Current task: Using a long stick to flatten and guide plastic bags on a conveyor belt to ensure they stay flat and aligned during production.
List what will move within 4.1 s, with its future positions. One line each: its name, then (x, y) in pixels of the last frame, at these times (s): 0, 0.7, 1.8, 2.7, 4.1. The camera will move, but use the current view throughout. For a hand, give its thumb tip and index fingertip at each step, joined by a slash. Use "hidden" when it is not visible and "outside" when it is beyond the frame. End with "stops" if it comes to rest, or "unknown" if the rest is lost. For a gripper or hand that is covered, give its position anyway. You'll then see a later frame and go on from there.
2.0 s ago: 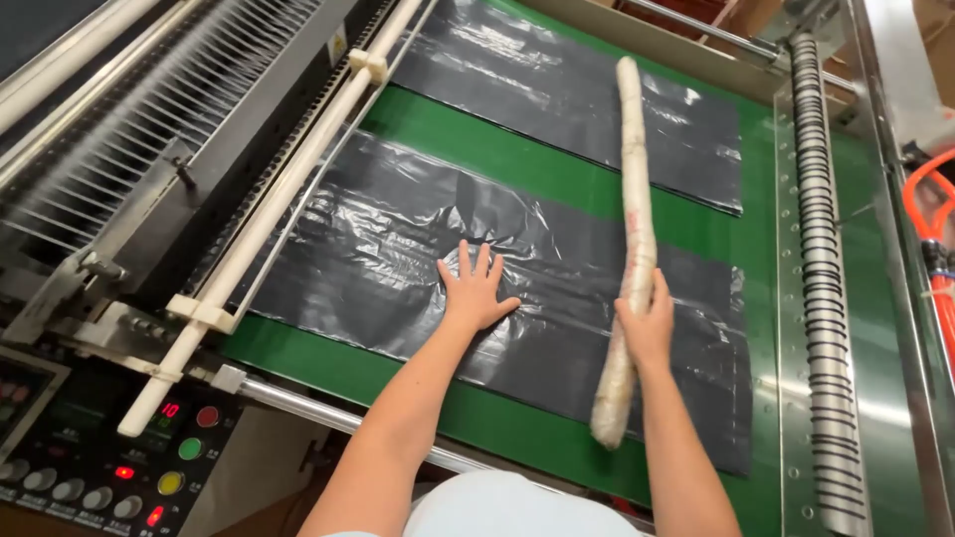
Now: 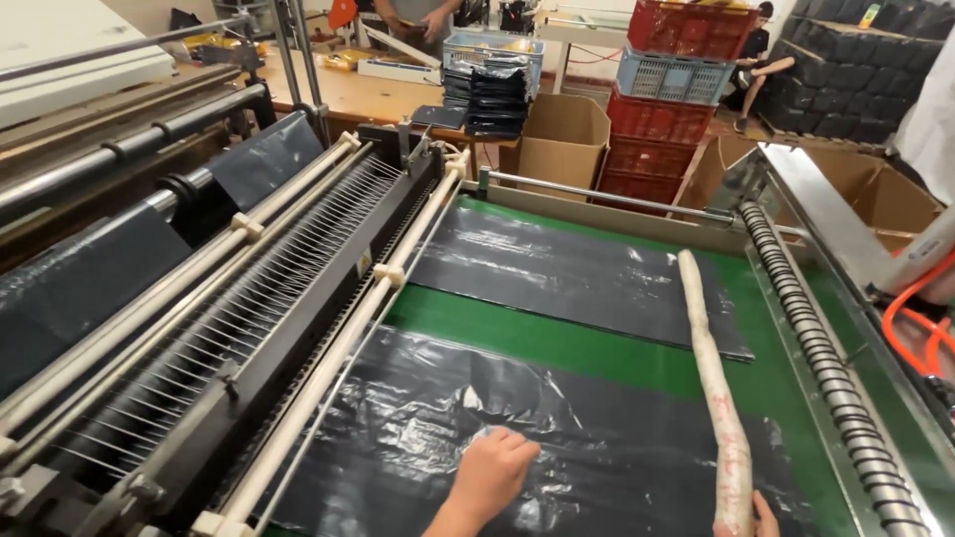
long white wrapped stick: (725, 410) (602, 371) (635, 392) (676, 415) (669, 397)
left hand: (521, 459)/(523, 462) (522, 477)/(542, 463) (522, 494)/(529, 481) (538, 521)/(533, 504) (523, 486)/(530, 485)
right hand: (712, 519)/(752, 489) (611, 514)/(643, 469) (633, 514)/(665, 476) (657, 526)/(700, 491) (657, 512)/(696, 471)

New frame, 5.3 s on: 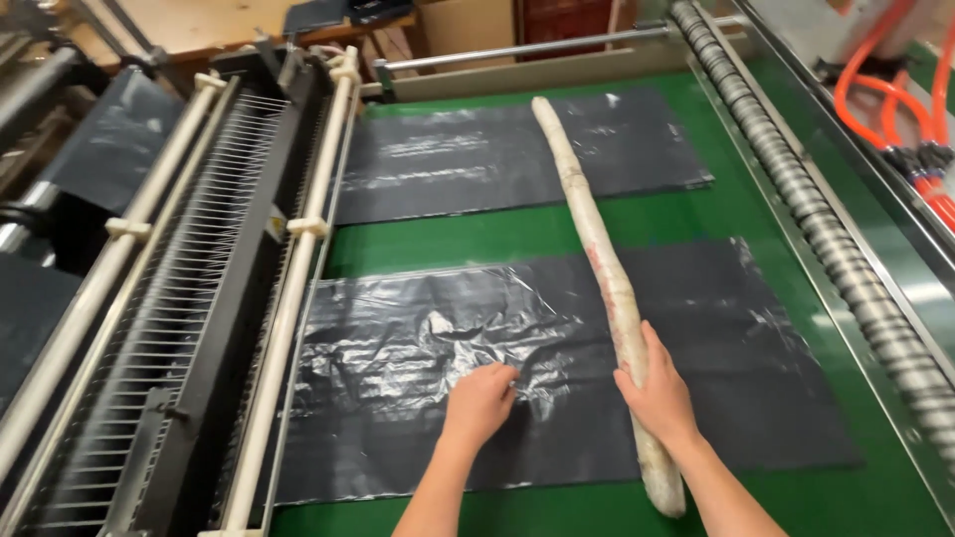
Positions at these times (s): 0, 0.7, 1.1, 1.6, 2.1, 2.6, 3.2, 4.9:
long white wrapped stick: (598, 257) (593, 268) (589, 266) (590, 266) (589, 266) (591, 268) (598, 270) (237, 474)
left hand: (508, 390)/(513, 381) (508, 388)/(511, 391) (511, 392)/(511, 399) (513, 393)/(511, 397) (515, 393)/(513, 398) (516, 404)/(514, 391) (515, 412)/(513, 398) (308, 464)/(254, 448)
right hand: (619, 372)/(646, 323) (618, 376)/(641, 329) (615, 381)/(640, 336) (613, 381)/(643, 337) (616, 380)/(642, 336) (623, 375)/(642, 336) (623, 370)/(642, 328) (901, 381)/(906, 354)

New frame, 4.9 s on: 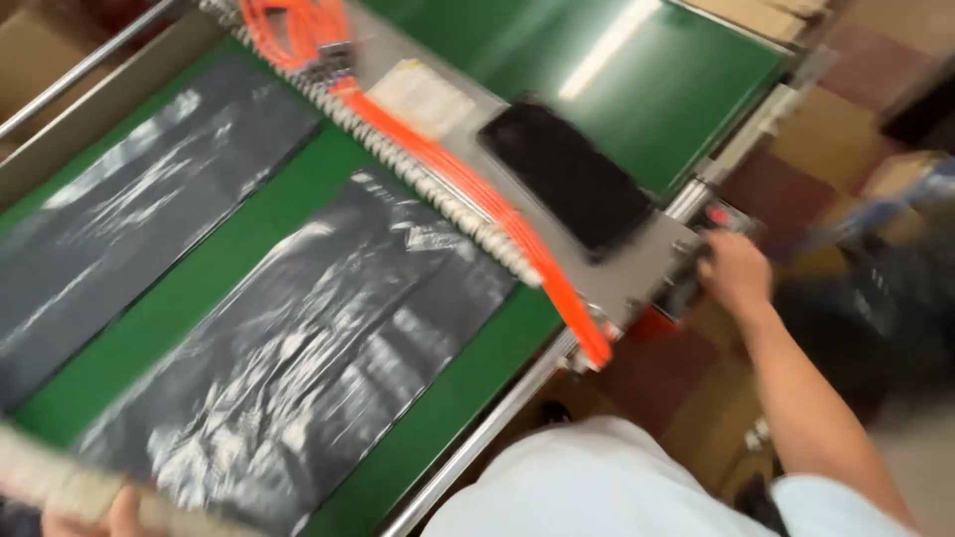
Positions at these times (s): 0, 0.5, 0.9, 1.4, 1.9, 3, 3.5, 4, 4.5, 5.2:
long white wrapped stick: (75, 489) (141, 283) (384, 232) (488, 212) (441, 202) (258, 258) (522, 212) (270, 272) (154, 311) (485, 220)
left hand: (161, 461)/(92, 460) (200, 328)/(141, 301) (406, 268)/(381, 244) (500, 247)/(482, 220) (450, 225)/(431, 192) (291, 275)/(251, 260) (536, 238)/(512, 215) (296, 280)/(256, 263) (193, 327)/(145, 316) (503, 242)/(473, 222)
right hand: (710, 264)/(712, 241) (846, 430)/(853, 429) unknown

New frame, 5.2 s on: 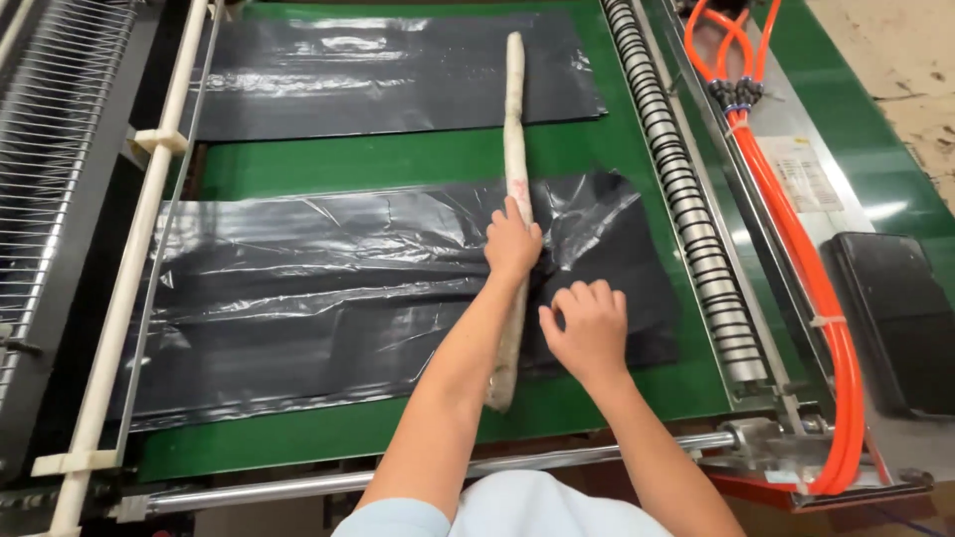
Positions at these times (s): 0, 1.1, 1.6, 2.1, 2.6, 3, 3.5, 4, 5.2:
long white wrapped stick: (519, 201) (218, 218) (353, 223) (395, 190) (438, 186) (285, 204) (271, 215) (570, 218) (210, 229)
left hand: (533, 227)/(506, 201) (241, 237)/(203, 219) (363, 230)/(341, 222) (330, 265)/(300, 226) (237, 280)/(237, 266) (233, 276)/(219, 260) (281, 289)/(269, 263) (382, 357)/(382, 321) (186, 289)/(172, 250)
right hand: (544, 307)/(561, 316) (484, 383)/(487, 378) (460, 368)/(459, 328) (442, 340)/(453, 277) (455, 312)/(481, 276) (338, 335)/(353, 270) (334, 319)/(331, 279) (560, 276)/(568, 238) (285, 347)/(276, 285)

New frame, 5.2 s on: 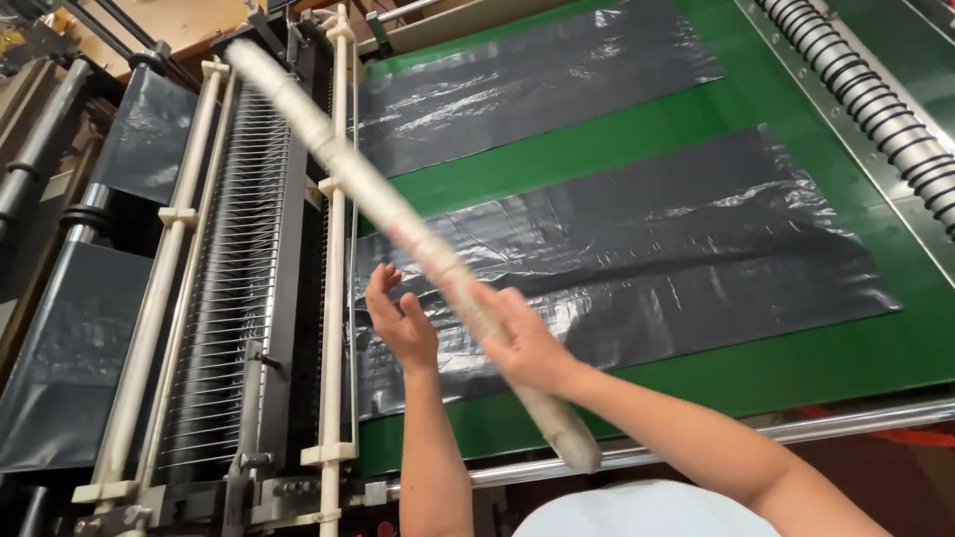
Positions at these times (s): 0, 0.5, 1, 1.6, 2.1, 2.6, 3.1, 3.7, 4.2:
long white wrapped stick: (418, 242) (543, 225) (711, 188) (676, 139) (409, 252) (699, 186) (633, 144) (454, 260) (713, 164)
left hand: (408, 296)/(386, 267) (476, 287)/(458, 269) (546, 332)/(533, 303) (452, 280)/(443, 265) (425, 288)/(416, 277) (528, 323)/(516, 303) (487, 293)/(479, 274) (420, 288)/(412, 278) (531, 328)/(518, 303)
right hand: (491, 342)/(476, 285) (571, 295)/(574, 266) (720, 253)/(722, 207) (648, 234)/(685, 172) (529, 353)/(503, 309) (703, 255)/(707, 211) (634, 260)/(652, 202) (515, 325)/(492, 285) (718, 233)/(721, 184)

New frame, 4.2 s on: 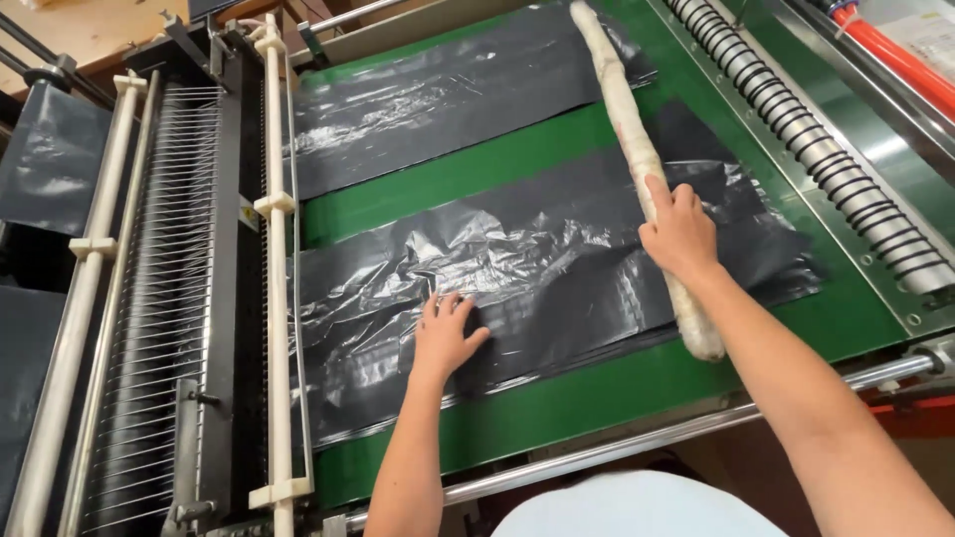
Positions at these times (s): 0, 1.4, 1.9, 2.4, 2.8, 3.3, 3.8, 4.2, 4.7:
long white wrapped stick: (643, 164) (554, 213) (654, 182) (416, 210) (293, 312) (632, 178) (606, 145) (336, 256) (460, 226)
left hand: (485, 335)/(471, 310) (433, 309)/(415, 287) (499, 341)/(485, 310) (392, 300)/(377, 284) (357, 323)/(338, 309) (475, 326)/(456, 296) (469, 315)/(459, 290) (363, 302)/(352, 289) (425, 305)/(408, 285)
right hand: (653, 230)/(652, 183) (579, 269)/(574, 218) (658, 244)/(662, 201) (496, 321)/(480, 267) (438, 388)/(396, 347) (646, 239)/(643, 197) (624, 229)/(627, 178) (455, 357)/(428, 306) (519, 298)/(515, 264)

